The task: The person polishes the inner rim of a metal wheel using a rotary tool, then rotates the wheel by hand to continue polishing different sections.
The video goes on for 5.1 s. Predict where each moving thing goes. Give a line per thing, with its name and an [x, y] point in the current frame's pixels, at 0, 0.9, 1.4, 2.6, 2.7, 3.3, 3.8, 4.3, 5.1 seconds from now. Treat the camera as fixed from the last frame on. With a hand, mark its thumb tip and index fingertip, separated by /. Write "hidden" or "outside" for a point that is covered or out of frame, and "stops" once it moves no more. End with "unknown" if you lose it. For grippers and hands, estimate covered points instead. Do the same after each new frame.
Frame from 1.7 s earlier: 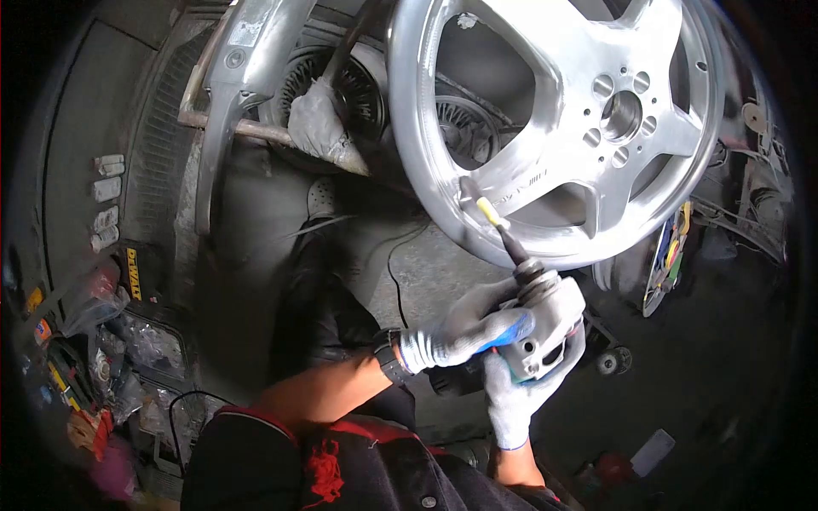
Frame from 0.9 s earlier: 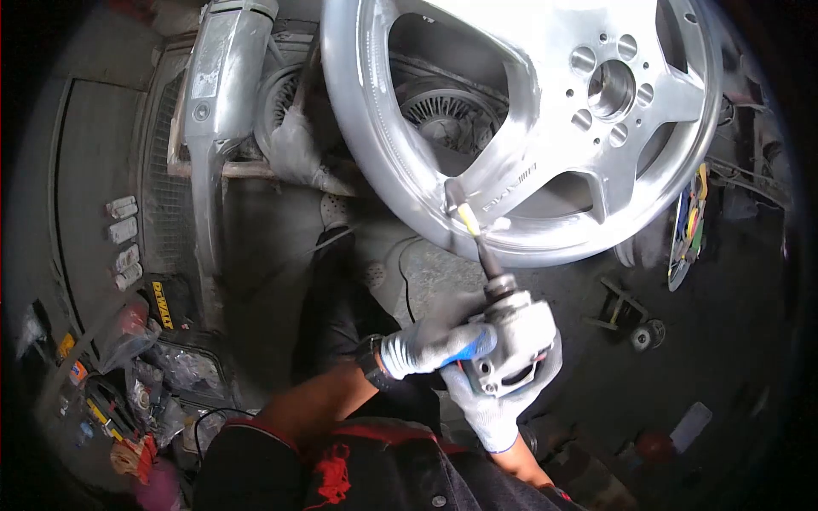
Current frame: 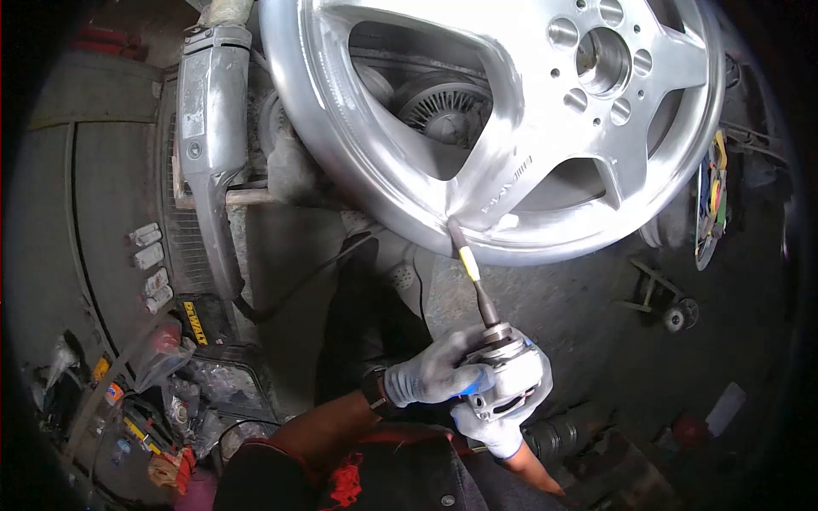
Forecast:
green and silver angle grinder with sanding bit: [505, 364] [497, 367] [475, 364] [471, 356] [467, 355] [469, 356] [475, 352] [449, 337] [441, 337]
left hand: [487, 376]/[517, 341] [488, 371]/[511, 336] [452, 349]/[493, 334] [438, 302]/[485, 302] [433, 298]/[483, 305] [419, 307]/[456, 310] [437, 318]/[454, 315] [400, 275]/[461, 296] [385, 259]/[464, 294]
right hand: [450, 402]/[472, 358] [459, 397]/[485, 341] [422, 391]/[464, 329] [408, 379]/[440, 337] [404, 376]/[436, 334] [406, 382]/[444, 324] [407, 375]/[466, 309] [397, 377]/[442, 295] [395, 394]/[451, 300]

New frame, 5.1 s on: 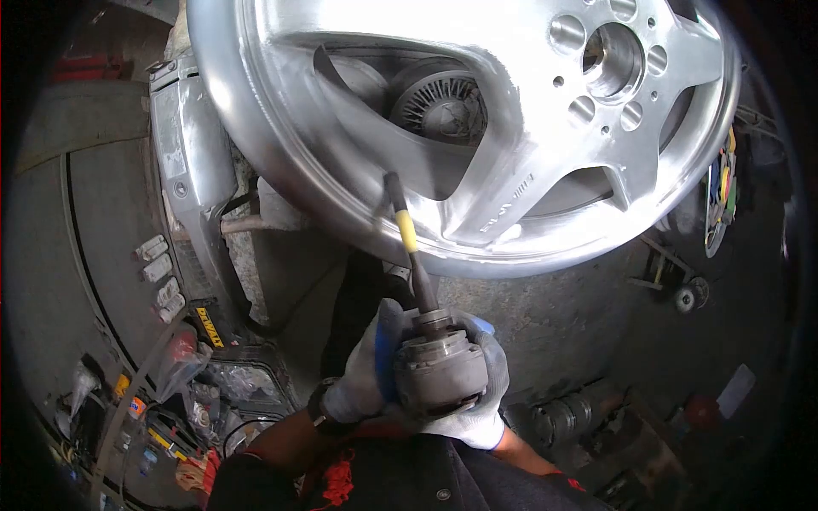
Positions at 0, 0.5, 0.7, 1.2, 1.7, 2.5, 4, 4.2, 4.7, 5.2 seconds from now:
green and silver angle grinder with sanding bit: [441, 362] [458, 363] [448, 358] [461, 355] [442, 348] [442, 355] [464, 359] [445, 362] [445, 357] [486, 360]
left hand: [380, 294]/[463, 318] [418, 310]/[460, 330] [400, 295]/[466, 318] [401, 292]/[472, 313] [358, 273]/[452, 302] [384, 284]/[462, 313] [410, 315]/[444, 319] [406, 301]/[450, 325] [396, 293]/[451, 326] [453, 330]/[454, 341]
right hand: [400, 412]/[452, 319] [401, 414]/[440, 325] [398, 408]/[445, 315] [408, 408]/[467, 316] [382, 412]/[440, 308] [396, 425]/[455, 310] [398, 406]/[453, 330] [395, 409]/[451, 322] [400, 410]/[435, 314] [415, 386]/[469, 329]

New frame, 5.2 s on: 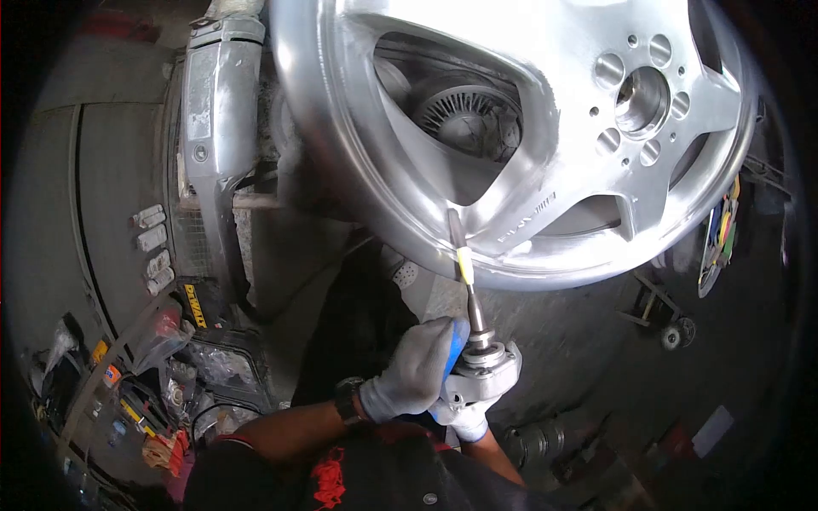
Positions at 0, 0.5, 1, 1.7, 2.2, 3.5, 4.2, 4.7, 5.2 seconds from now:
green and silver angle grinder with sanding bit: [484, 368] [479, 357] [466, 354] [490, 365] [494, 356] [474, 354] [490, 363] [490, 361] [486, 355]
left hand: [459, 335]/[457, 346] [449, 314]/[453, 334] [430, 335]/[433, 295] [466, 347]/[468, 310] [466, 354]/[469, 340] [437, 301]/[464, 335] [460, 352]/[461, 342] [462, 353]/[459, 340] [452, 347]/[451, 333]
right hand: [410, 389]/[469, 337] [415, 369]/[494, 336] [389, 383]/[465, 326] [417, 399]/[508, 335] [476, 332]/[464, 353] [399, 398]/[491, 321] [418, 399]/[491, 340] [403, 402]/[479, 330] [395, 403]/[475, 328]

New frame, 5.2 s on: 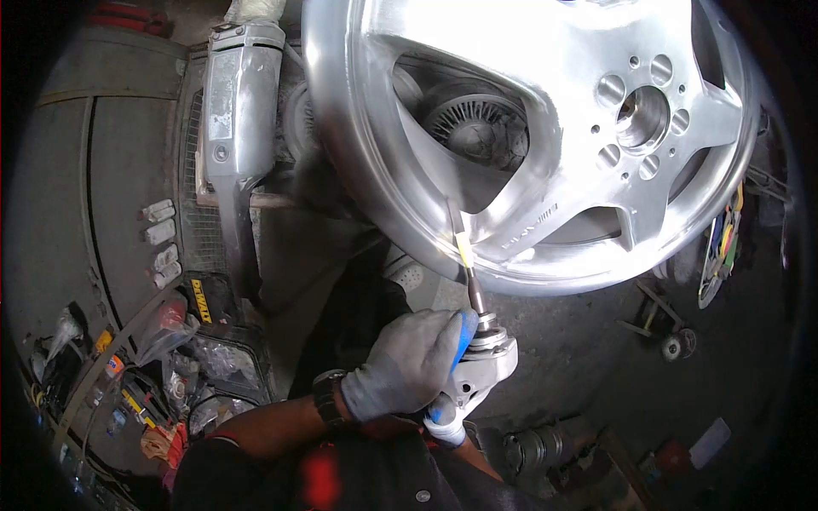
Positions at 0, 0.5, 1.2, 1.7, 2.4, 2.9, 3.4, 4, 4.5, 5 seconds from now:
green and silver angle grinder with sanding bit: [488, 355] [469, 353] [530, 381] [562, 436] [540, 389] [523, 363] [515, 349] [532, 351] [537, 352] [539, 346]
silver five-spoke alloy wheel: [589, 114] [589, 114] [589, 114] [569, 64] [570, 80] [578, 115] stops
left hand: [456, 346]/[456, 332] [439, 321]/[451, 321] [509, 386]/[510, 379] outside [371, 152]/[357, 139] [530, 371]/[524, 362] [536, 359]/[529, 347] [541, 359]/[534, 351] [542, 356]/[539, 344] [544, 353]/[539, 341]
right hand: [400, 398]/[479, 330] [393, 401]/[480, 330] [540, 398]/[527, 368] [548, 464]/[548, 412] [541, 412]/[535, 369] [524, 383]/[521, 357] [507, 378]/[510, 346] [516, 376]/[517, 350] [523, 380]/[522, 356] [527, 374]/[520, 348]

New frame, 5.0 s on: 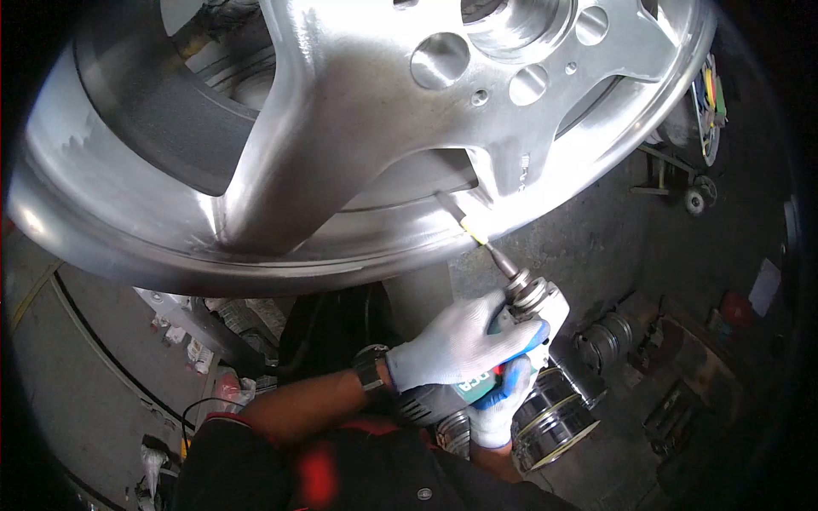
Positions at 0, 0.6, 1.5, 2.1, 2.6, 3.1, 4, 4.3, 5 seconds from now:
green and silver angle grinder with sanding bit: [530, 314] [530, 312] [514, 311] [521, 310] [496, 311] [517, 313] [527, 307] [486, 322] [498, 319]
left hand: [533, 329]/[530, 306] [528, 326]/[527, 305] [517, 327]/[505, 311] [516, 325]/[521, 304] [498, 328]/[486, 305] [519, 329]/[512, 310] [520, 326]/[526, 309] [479, 344]/[477, 315] [490, 337]/[489, 303]
right hand: [522, 355]/[515, 316] [517, 355]/[520, 313] [514, 363]/[502, 302] [492, 357]/[517, 307] [492, 361]/[469, 317] [504, 355]/[510, 309] [489, 358]/[542, 311] [448, 373]/[500, 314] [456, 369]/[511, 317]

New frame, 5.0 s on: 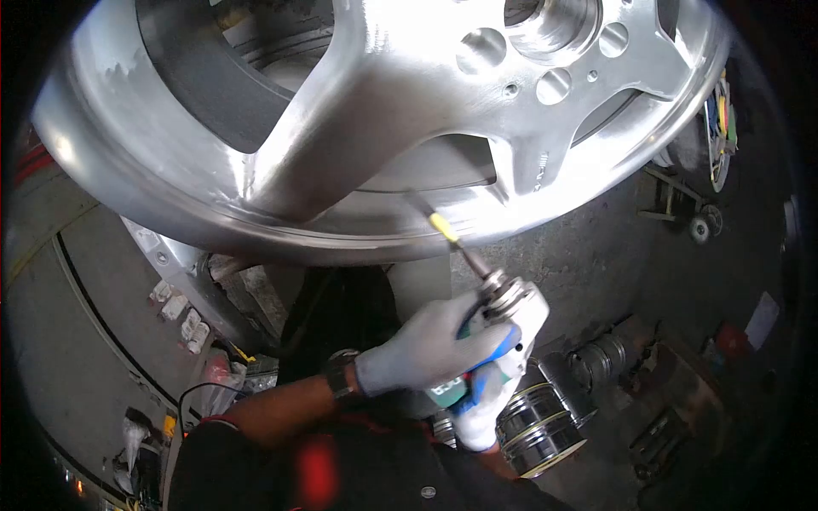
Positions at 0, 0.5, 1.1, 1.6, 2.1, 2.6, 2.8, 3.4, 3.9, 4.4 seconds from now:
green and silver angle grinder with sanding bit: [511, 313] [500, 312] [535, 307] [550, 304] [533, 304] [540, 309] [529, 314] [531, 318] stops
left hand: [504, 327]/[503, 296] [503, 326]/[490, 300] [533, 323]/[531, 302] [548, 312]/[537, 307] [530, 314]/[528, 297] [539, 320]/[529, 302] [530, 328]/[517, 308] [533, 332]/[521, 313] [531, 329]/[508, 311] [524, 326]/[503, 305]
right hand: [466, 359]/[521, 314] [498, 367]/[483, 307] [508, 345]/[511, 310] [527, 341]/[531, 303] [491, 346]/[534, 309] [532, 348]/[523, 304] [517, 351]/[509, 307] [515, 356]/[509, 312] [517, 353]/[500, 314] [515, 348]/[498, 313]

